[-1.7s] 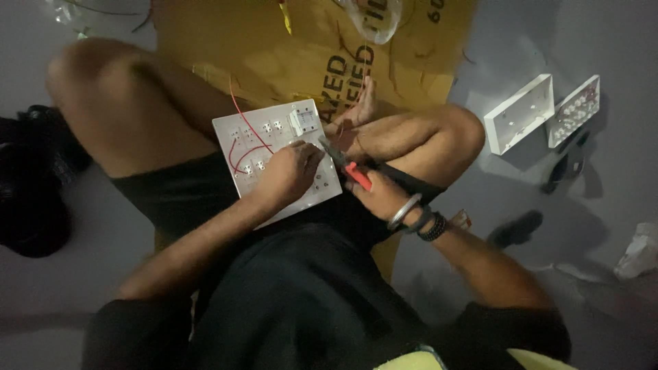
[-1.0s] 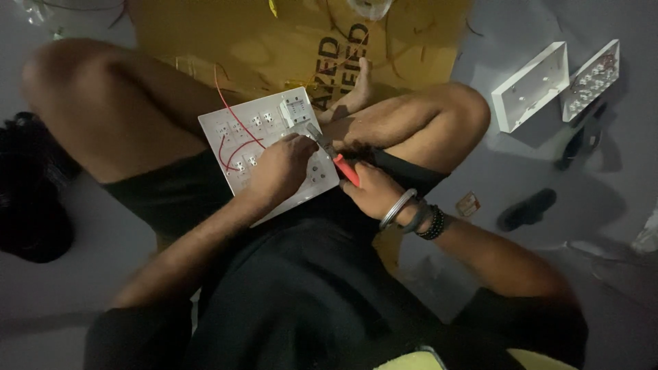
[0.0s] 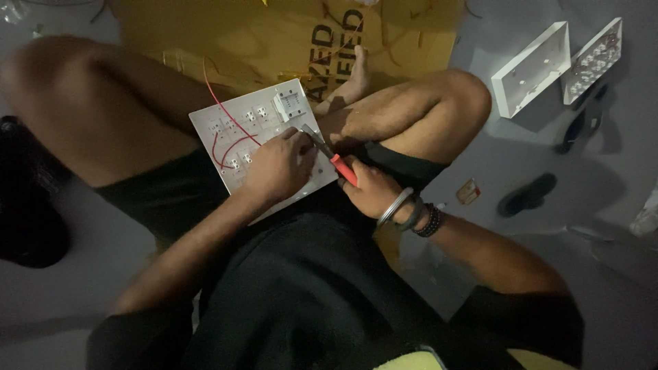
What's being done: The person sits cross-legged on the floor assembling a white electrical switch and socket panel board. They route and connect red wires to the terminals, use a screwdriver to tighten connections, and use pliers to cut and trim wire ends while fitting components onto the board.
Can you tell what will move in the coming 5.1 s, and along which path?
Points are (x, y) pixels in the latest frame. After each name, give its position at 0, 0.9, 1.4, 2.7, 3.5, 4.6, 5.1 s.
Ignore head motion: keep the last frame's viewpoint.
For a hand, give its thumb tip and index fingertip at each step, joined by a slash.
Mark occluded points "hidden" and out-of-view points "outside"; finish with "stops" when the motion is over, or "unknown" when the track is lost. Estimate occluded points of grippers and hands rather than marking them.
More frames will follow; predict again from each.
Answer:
white switch and socket panel board: (263, 148) (268, 143) (284, 150) (274, 149) (273, 151) stops
red-handled pliers: (335, 159) (382, 104) outside (351, 9) stops
yellow screwdriver: (291, 75) hidden hidden (359, 154) hidden hidden hidden
left hand: (311, 150)/(307, 149) (323, 161)/(312, 143) (317, 151)/(312, 147) (308, 146)/(307, 141) (307, 156)/(317, 149) stops
right hand: (343, 183)/(349, 159) (378, 124)/(373, 114) (337, 26)/outside (347, 122)/(335, 108) (332, 147)/(329, 142) (327, 144)/(337, 151) (326, 139)/(338, 148)

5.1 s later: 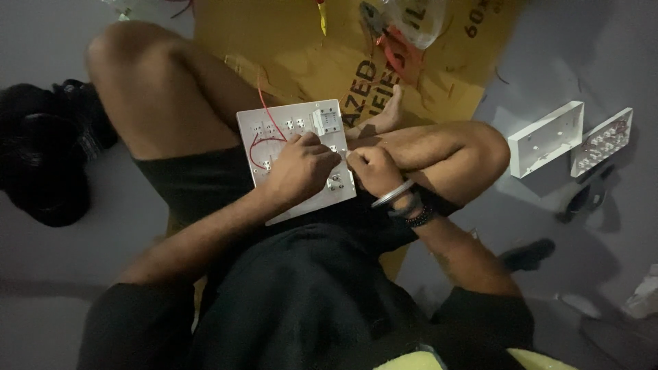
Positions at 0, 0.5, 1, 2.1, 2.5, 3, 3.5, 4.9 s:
yellow screwdriver: hidden hidden hidden (367, 149) (366, 152) (360, 154) (355, 154) (353, 152)
left hand: (332, 165)/(337, 162) (325, 168)/(331, 164) (325, 171)/(329, 162) (320, 182)/(317, 173) (317, 183)/(312, 169) (317, 182)/(315, 172) (318, 184)/(318, 172) (320, 176)/(321, 170)
right hand: (347, 157)/(356, 168) (344, 159)/(343, 160) (330, 153)/(335, 162) (358, 149)/(371, 131) (358, 152)/(371, 132) (351, 157)/(362, 136) (353, 161)/(355, 139) (340, 154)/(351, 135)

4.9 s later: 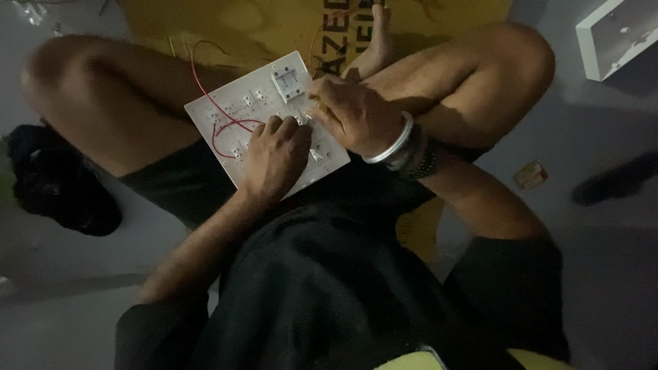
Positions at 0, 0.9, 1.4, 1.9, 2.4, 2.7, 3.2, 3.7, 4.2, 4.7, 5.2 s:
white switch and socket panel board: (266, 128) (267, 129) (267, 130) (267, 131) (264, 140) (268, 145) (269, 139) (272, 142) (256, 144) (251, 139) (253, 137)
yellow screwdriver: (321, 107) (318, 102) (317, 105) (308, 108) (345, 44) (314, 35) (314, 39) (313, 40) (322, 39) (256, 132) (252, 135)
long red wire: (200, 87) (200, 87) (200, 87) (200, 87) (212, 90) (250, 69) (266, 51) (269, 54) (266, 51) (256, 43) (256, 43)
left hand: (305, 139)/(306, 132) (312, 144)/(306, 125) (307, 134)/(300, 117) (307, 134)/(297, 117) (248, 116)/(233, 126) (258, 85)/(252, 79) (272, 65)/(264, 60) (266, 65)/(263, 59) (215, 49)/(219, 44) (221, 72)/(224, 63) (226, 72)/(228, 66)
right hand: (310, 112)/(310, 88) (312, 114)/(311, 85) (309, 111)/(308, 90) (308, 113)/(295, 85) (335, 46)/(332, 1) (324, 41)/(309, 15) (318, 54)/(302, 26) (328, 49)/(315, 34) (320, 20)/(321, 12) (262, 139)/(244, 116) (258, 139)/(243, 124)

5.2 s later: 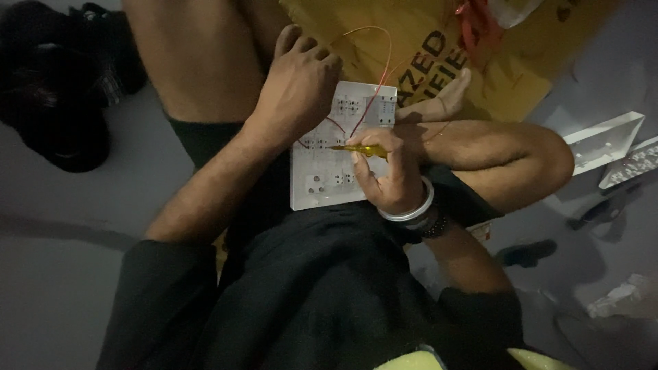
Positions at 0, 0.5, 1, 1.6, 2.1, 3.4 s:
yellow screwdriver: (361, 149) (358, 149) (356, 150) (360, 150) (351, 145) (352, 137)
left hand: (332, 72)/(332, 67) (331, 72)/(333, 68) (331, 65)/(338, 57) (293, 9)/(306, 16) (295, 12)/(308, 21) (287, 27)/(286, 28)
right hand: (356, 153)/(367, 138) (352, 153)/(366, 135) (349, 153)/(360, 135) (348, 153)/(365, 138) (336, 155)/(347, 133) (344, 149)/(348, 118)

